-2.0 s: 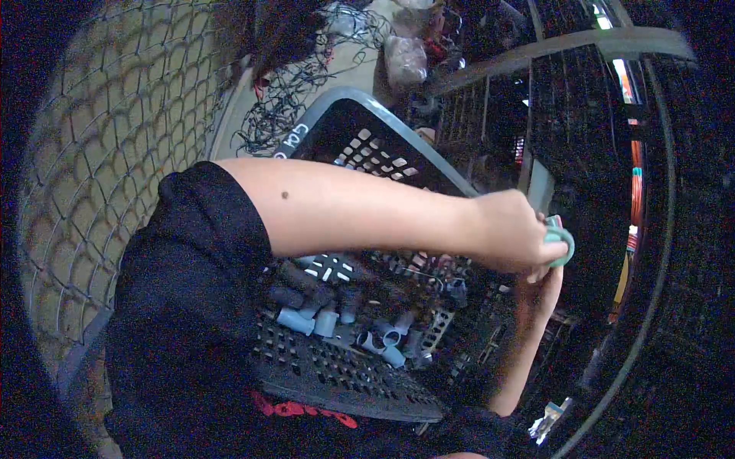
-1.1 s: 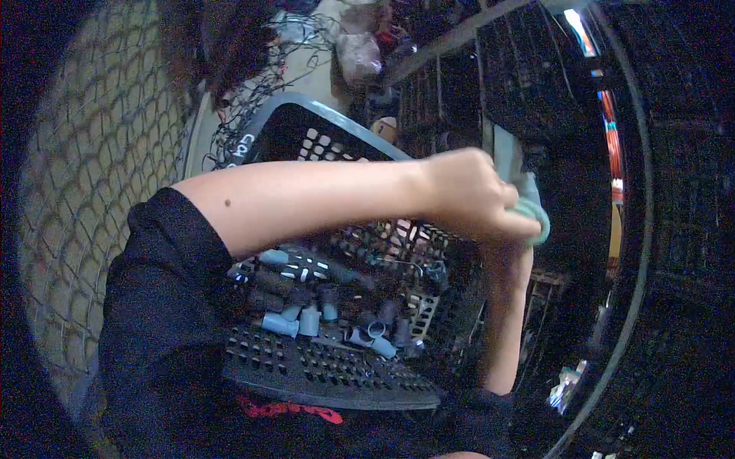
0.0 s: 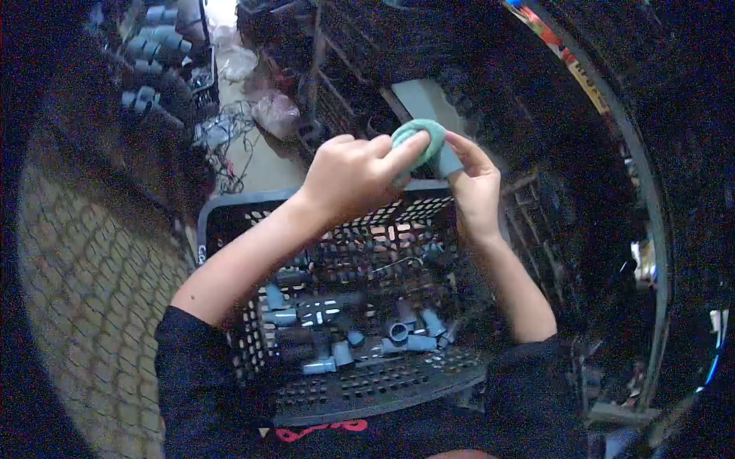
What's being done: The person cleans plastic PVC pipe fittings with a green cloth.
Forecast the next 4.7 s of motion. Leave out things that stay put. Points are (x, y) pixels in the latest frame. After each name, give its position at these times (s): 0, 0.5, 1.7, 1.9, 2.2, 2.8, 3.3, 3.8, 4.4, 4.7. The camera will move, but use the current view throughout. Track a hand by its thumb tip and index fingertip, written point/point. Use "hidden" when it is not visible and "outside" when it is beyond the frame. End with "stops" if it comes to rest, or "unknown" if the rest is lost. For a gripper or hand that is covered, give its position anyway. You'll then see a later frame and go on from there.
green cloth: (418, 142) (433, 157) (434, 158) (441, 184) (430, 170) (416, 145) (430, 165) (423, 153) (406, 129) (418, 142)
grey PVC straight coupling: (448, 161) (459, 171) (449, 175) (429, 159) (428, 145) (435, 158) (414, 143) (422, 134) (427, 152) (440, 153)
left hand: (407, 182)/(431, 147) (415, 192)/(439, 151) (407, 181)/(435, 154) (414, 201)/(444, 183) (408, 195)/(439, 170) (399, 179)/(424, 150) (407, 184)/(433, 158) (405, 184)/(432, 159) (390, 166)/(413, 136) (398, 170)/(423, 145)
right hand: (437, 161)/(441, 133) (450, 166)/(454, 141) (449, 168)/(451, 134) (444, 166)/(444, 135) (440, 163)/(442, 137) (432, 156)/(429, 134) (432, 149)/(436, 122) (436, 158)/(439, 138) (430, 155)/(431, 133) (433, 154)/(434, 129)

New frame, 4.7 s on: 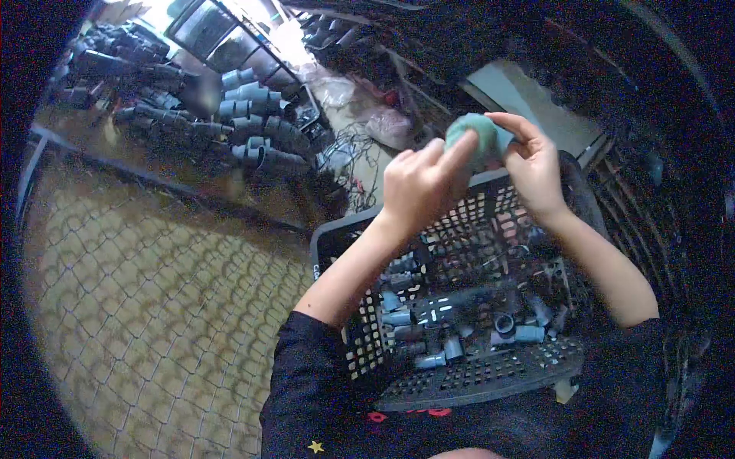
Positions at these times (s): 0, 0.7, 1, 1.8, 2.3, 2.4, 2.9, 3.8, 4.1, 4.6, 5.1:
green cloth: (471, 137) (462, 132) (473, 145) (487, 157) (484, 148) (470, 138) (482, 149) (474, 138) (472, 140) (493, 157) (485, 153)
grey PVC straight coupling: (500, 140) (492, 145) (502, 150) (476, 139) (498, 156) (492, 152) (507, 159) (497, 153) (495, 152) (480, 137) (504, 151)
left hand: (463, 168)/(473, 138) (459, 166)/(468, 138) (456, 173)/(467, 141) (475, 187)/(496, 164) (471, 174)/(486, 143) (469, 173)/(481, 141) (470, 176)/(486, 144) (471, 178)/(487, 146) (469, 175)/(483, 145) (476, 180)/(492, 152) (477, 183)/(493, 155)
right hand: (493, 143)/(486, 118) (492, 145)/(483, 125) (489, 150)/(481, 126) (486, 159)/(474, 131) (486, 152)/(478, 128) (486, 154)/(478, 129) (498, 159)/(485, 135) (492, 156)/(481, 130) (495, 152)/(482, 130) (498, 150)/(485, 127) (491, 150)/(486, 128)

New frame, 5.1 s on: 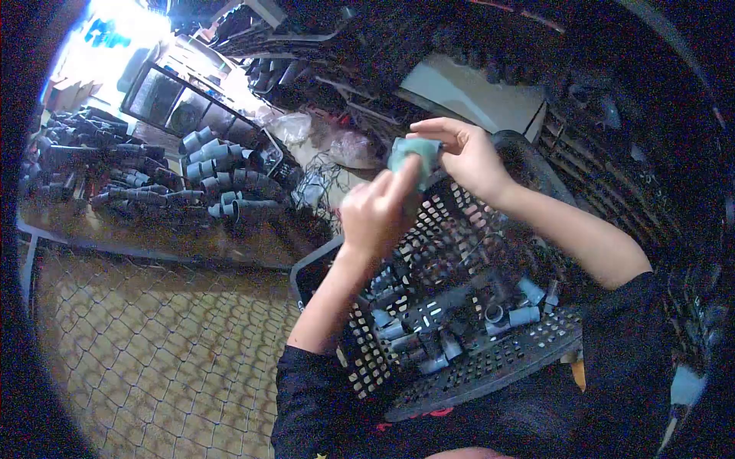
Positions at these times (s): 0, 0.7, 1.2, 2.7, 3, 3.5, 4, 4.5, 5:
green cloth: (413, 158) (395, 151) (414, 158) (388, 154) (392, 153) (392, 154) (429, 173) (372, 189) (377, 180)
grey PVC straight coupling: (434, 150) (421, 147) (400, 142) (415, 155) (419, 154) (420, 154) (396, 165) (402, 178) (422, 119)
left hand: (416, 189)/(420, 159) (403, 180)/(393, 145) (405, 185)/(408, 153) (398, 185)/(393, 155) (402, 185)/(395, 152) (400, 186)/(397, 154) (425, 200)/(426, 163) (382, 193)/(381, 167) (380, 191)/(377, 173)
right hand: (421, 153)/(410, 134) (421, 150)/(405, 135) (423, 145)/(408, 124) (413, 153)/(403, 140) (417, 152)/(405, 141) (418, 156)/(413, 144) (421, 163)/(400, 138) (417, 172)/(391, 171) (435, 92)/(419, 107)

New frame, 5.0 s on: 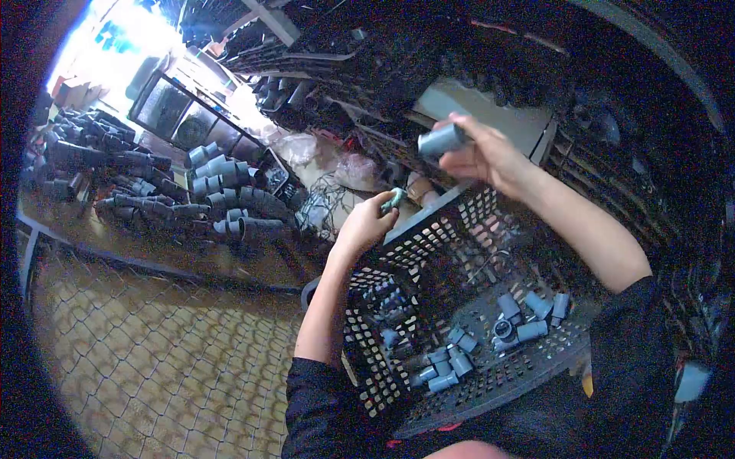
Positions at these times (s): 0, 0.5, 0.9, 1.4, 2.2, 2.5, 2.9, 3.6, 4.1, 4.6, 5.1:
green cloth: (392, 201) (365, 215) (350, 225) (354, 224) (386, 201) (383, 201) (379, 208) (362, 187) (440, 194) (479, 204) (462, 186)
grey PVC straight coupling: (441, 141) (495, 96) (508, 104) (502, 97) hidden hidden hidden hidden hidden hidden hidden
grey PVC pipe fitting: hidden hidden hidden hidden hidden hidden hidden (406, 172) (431, 170) (489, 163) (482, 185)
left hand: (395, 212)/(391, 194) (366, 225)/(366, 209) (351, 233)/(350, 220) (356, 232)/(353, 217) (388, 211)/(385, 198) (387, 212)/(382, 197) (383, 217)/(379, 205) (371, 206)/(359, 180) (428, 228)/(433, 192) (467, 235)/(475, 205) (459, 230)/(468, 193)
right hand: (454, 116)/(437, 130) (476, 95)/(502, 87) (497, 115)/(512, 98) (484, 104)/(515, 96) (503, 288)/(497, 266) (500, 297)/(494, 291) (486, 303)/(474, 291) (407, 169)/(399, 159) (440, 152)/(420, 161) (493, 134)/(476, 155) (483, 150)/(471, 174)

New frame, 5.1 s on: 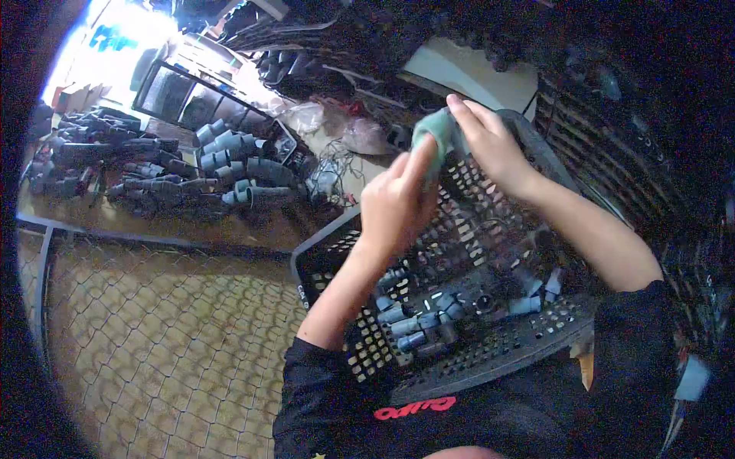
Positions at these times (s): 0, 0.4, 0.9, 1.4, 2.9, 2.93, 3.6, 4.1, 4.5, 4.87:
green cloth: (433, 137) (458, 162) (425, 145) (448, 171) (453, 166) (450, 167) (467, 158) (427, 142) (426, 151) (436, 160)
grey PVC pipe fitting: (456, 135) (446, 130) (447, 145) (431, 135) (443, 124) (443, 124) (458, 129) (430, 119) (423, 127) (430, 132)
left hand: (434, 182)/(437, 142) (434, 198)/(444, 158) (424, 186)/(422, 148) (442, 198)/(443, 164) (449, 197)/(452, 174) (448, 199)/(450, 175) (455, 190)/(463, 161) (426, 174)/(432, 147) (426, 181)/(428, 157) (433, 194)/(435, 166)
right hand: (451, 98)/(446, 125) (443, 103)/(434, 137) (445, 103)/(433, 134) (434, 110)/(425, 143) (446, 92)/(429, 123) (446, 92)/(430, 124) (462, 94)/(439, 117) (436, 95)/(417, 119) (425, 104)/(407, 124) (429, 101)/(411, 132)

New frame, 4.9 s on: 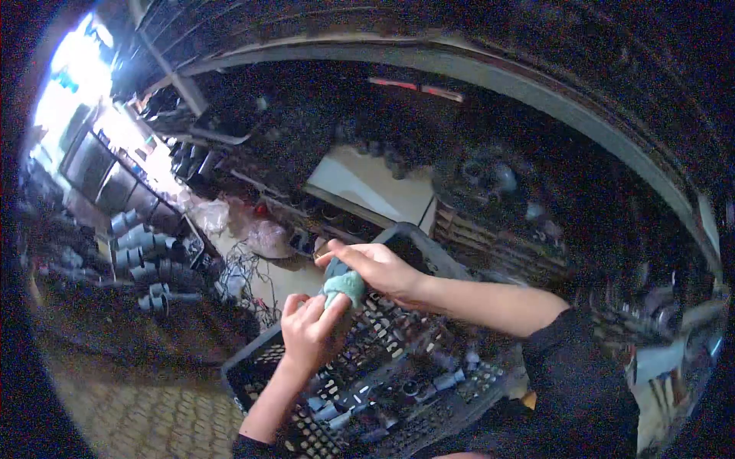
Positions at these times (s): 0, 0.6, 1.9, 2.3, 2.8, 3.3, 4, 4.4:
green cloth: (343, 290) (314, 279) (336, 286) (355, 302) (324, 283) (353, 303) (355, 296) (322, 278)
grey PVC pipe fitting: (336, 270) (342, 282) (357, 280) (348, 274) (354, 274) (345, 275) (337, 272) (350, 281)
left hand: (345, 319)/(344, 298) (324, 310)/(322, 286) (337, 320)/(343, 302) (339, 322)/(347, 304) (328, 311)/(332, 290) (334, 321)/(346, 305) (338, 320)/(345, 300) (327, 307)/(323, 280)
right hand: (334, 244)/(319, 267) (328, 252)/(322, 275) (338, 247)/(337, 279) (338, 245)/(334, 271) (343, 243)/(334, 267) (339, 247)/(335, 274) (334, 251)/(329, 261) (335, 255)/(332, 264)

